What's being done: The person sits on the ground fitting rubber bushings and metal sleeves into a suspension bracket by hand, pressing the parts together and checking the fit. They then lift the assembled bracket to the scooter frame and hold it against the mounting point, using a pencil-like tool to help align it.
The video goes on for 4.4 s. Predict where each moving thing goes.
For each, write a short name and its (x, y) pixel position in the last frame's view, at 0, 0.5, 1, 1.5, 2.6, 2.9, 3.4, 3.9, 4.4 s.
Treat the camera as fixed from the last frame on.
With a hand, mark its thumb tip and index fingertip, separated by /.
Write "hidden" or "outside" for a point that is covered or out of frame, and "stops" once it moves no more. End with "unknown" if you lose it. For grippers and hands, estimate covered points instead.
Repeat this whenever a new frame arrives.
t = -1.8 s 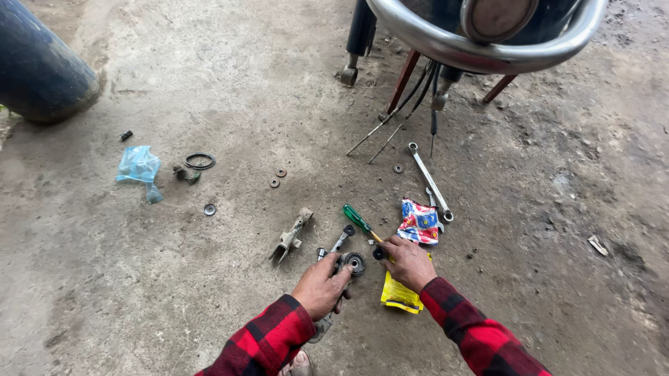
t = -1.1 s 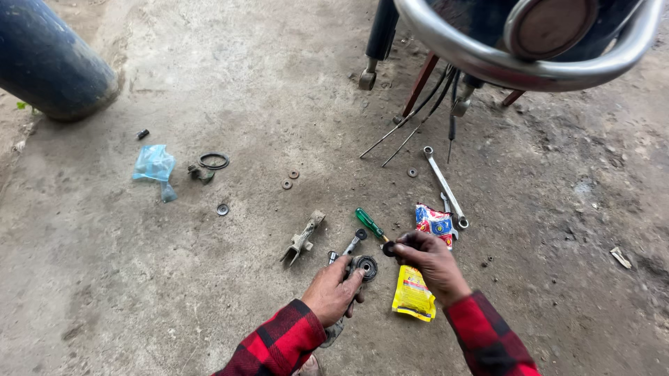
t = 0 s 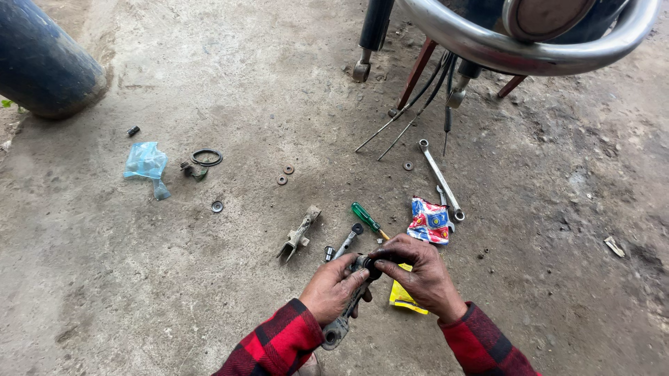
black suspension link arm: (348, 301) (350, 301) (348, 302) (346, 302) (365, 283) (364, 279) (351, 305) (356, 293) (362, 210)
round black dust cap: (373, 267) (380, 268) (372, 269) (372, 270) (374, 283) (372, 278) hidden hidden hidden
left hand: (367, 271)/(373, 267) (370, 272)/(377, 266) (365, 271)/(375, 265) (363, 274)/(371, 267) (369, 293)/(366, 261) (368, 287)/(362, 259) (356, 297)/(356, 297) (355, 301)/(348, 280) (362, 220)/(358, 206)
right hand: (379, 268)/(374, 257) (388, 269)/(382, 262) (377, 269)/(374, 260) (376, 271)/(373, 261) (376, 291)/(374, 264) (377, 285)/(370, 266) (358, 288)/(358, 290) (366, 302)/(362, 283) (374, 218)/(368, 200)

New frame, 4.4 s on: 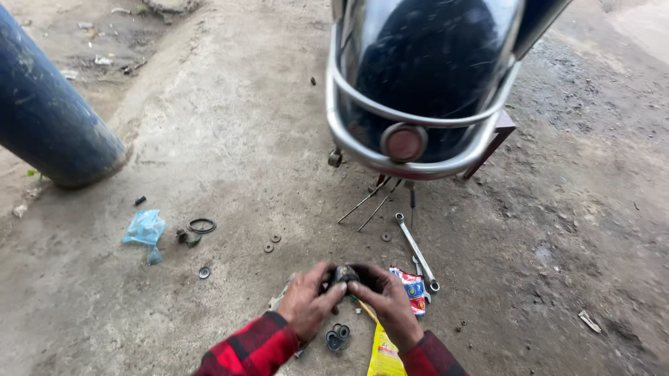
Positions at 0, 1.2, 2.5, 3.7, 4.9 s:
black suspension link arm: (342, 279) (364, 258) (342, 192) (290, 227) (369, 202)
round black dust cap: hidden (371, 223) hidden (295, 199) hidden
left hand: (341, 288)/(339, 275) (368, 224)/(360, 228) (347, 175)/(345, 171) (285, 202)/(295, 198) (367, 192)/(380, 195)
right hand: (353, 287)/(348, 269) (372, 277)/(376, 235) (344, 172)/(360, 162) (296, 194)/(296, 191) (360, 186)/(377, 193)

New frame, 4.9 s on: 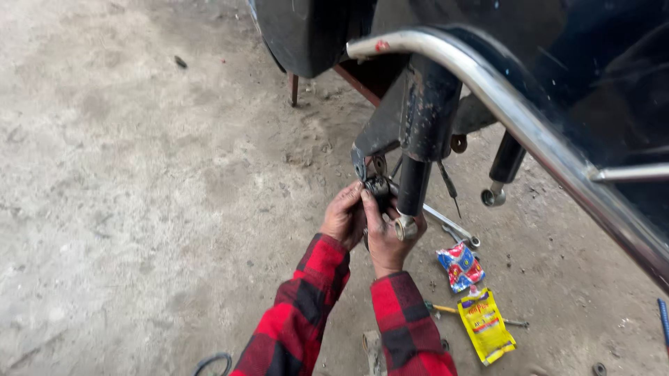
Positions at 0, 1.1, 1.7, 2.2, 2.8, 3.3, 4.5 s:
black suspension link arm: (375, 201) (373, 209) (353, 282) (377, 336) (356, 345) (354, 341) (359, 335)
tubular metal socket spanner: (426, 370) (426, 370) (426, 370) (426, 370) (426, 370) (426, 370) (438, 336)
left hand: (358, 186)/(373, 182) (363, 183)/(380, 176) (362, 252)/(367, 247) (386, 320)/(384, 310) (361, 360)/(344, 329) (341, 361)/(338, 340) (346, 352)/(344, 334)
right hand: (366, 194)/(385, 189) (376, 189)/(390, 185) (373, 261)/(370, 255) (396, 320)/(387, 316) (360, 325)/(357, 325) (368, 335)/(363, 334) (458, 295)/(440, 323)

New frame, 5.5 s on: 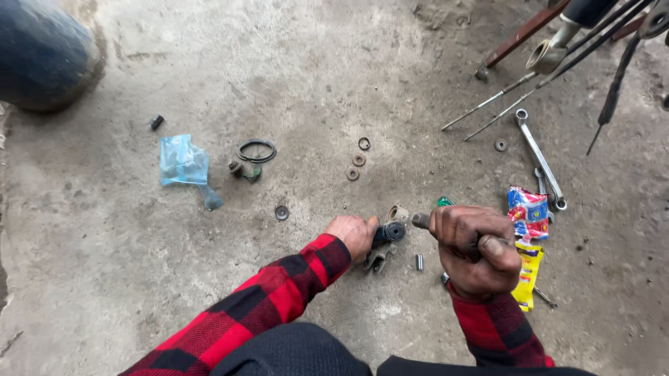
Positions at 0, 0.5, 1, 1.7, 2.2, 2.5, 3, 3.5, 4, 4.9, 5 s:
black suspension link arm: (380, 236) (381, 229) (381, 229) (378, 230) (376, 231) (377, 228) (377, 226) (379, 227) (419, 192) (425, 209) (425, 187)
round black dust cap: (394, 231) (392, 229) (392, 230) (392, 231) (392, 231) (392, 231) (391, 334) (391, 334) hidden hidden hidden
tubular metal socket spanner: (452, 232) (460, 233) (462, 224) (406, 230) (400, 231) (455, 254) (458, 279) stops
left hand: (364, 239)/(367, 227) (367, 231)/(368, 222) (368, 231)/(366, 222) (374, 225)/(371, 220) (370, 227)/(369, 216) (382, 239)/(362, 225) (382, 226)/(363, 221) (385, 229)/(393, 215) (420, 178)/(439, 157) (437, 181)/(453, 189) (435, 156)/(452, 165)
right hand: (481, 251)/(471, 255) (514, 259)/(477, 252) (494, 235)/(472, 238) (411, 224)/(405, 231) (409, 213)/(398, 223) (443, 221)/(441, 236) (383, 220)/(388, 224) (387, 227)/(393, 221) (435, 190)/(457, 174) (435, 218)/(451, 172) (442, 214)/(459, 178)

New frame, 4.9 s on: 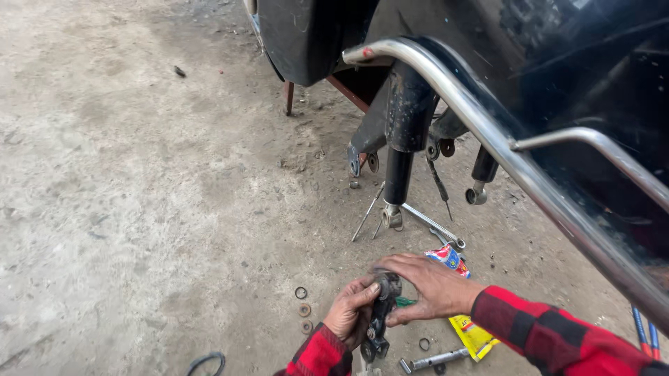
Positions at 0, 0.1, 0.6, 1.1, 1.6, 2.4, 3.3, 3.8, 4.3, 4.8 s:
black suspension link arm: (380, 313) (366, 290) (364, 213) (372, 209) (367, 197) (368, 193) (371, 197) (373, 203) (371, 204) (367, 207)
left hand: (375, 284)/(389, 281) (360, 263)/(376, 260) (360, 189)/(374, 185) (359, 183)/(373, 180) (359, 184)/(375, 175) (358, 131)/(375, 147) (356, 141)/(373, 157) (357, 152)/(361, 154) (348, 150)/(359, 165) (343, 148)/(358, 170)
right hand: (392, 319)/(379, 268) (395, 308)/(387, 265) (360, 238)/(366, 239) (363, 231)/(370, 226) (358, 228)/(364, 211) (381, 210)/(369, 216) (392, 200)/(373, 205) (395, 202)/(372, 203) (392, 195)/(373, 187) (390, 198)/(371, 195)

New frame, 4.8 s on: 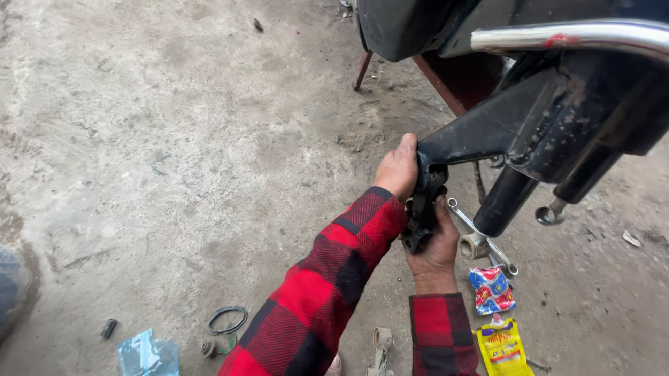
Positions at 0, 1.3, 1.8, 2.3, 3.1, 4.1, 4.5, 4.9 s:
black suspension link arm: (423, 207) (418, 206) (412, 209) (413, 206) (413, 206) (413, 206) (433, 189) (429, 196)
green-handled screwdriver with yellow shaft: (469, 329) (469, 329) (469, 329) (469, 329) (458, 326) (320, 318) (269, 243) (296, 223)
yellow packet: (504, 349) (504, 349) (504, 349) (511, 357) outside (533, 365) hidden hidden
long metal bolt: (538, 366) (538, 366) (538, 366) hidden hidden (393, 263) hidden hidden
left hand: (407, 136)/(416, 162) (404, 141)/(418, 170) (406, 132)/(418, 153) (350, 151)/(378, 169) (433, 318)/(435, 310) (297, 334)/(299, 309) (269, 231)/(300, 205) (281, 224)/(313, 203)
right hand: (445, 200)/(425, 192) (439, 201)/(418, 180) (451, 199)/(407, 199) (517, 367)/(512, 345) (488, 360)/(492, 337) (392, 246)/(385, 238) (425, 219)/(430, 220) (415, 209)/(419, 192)

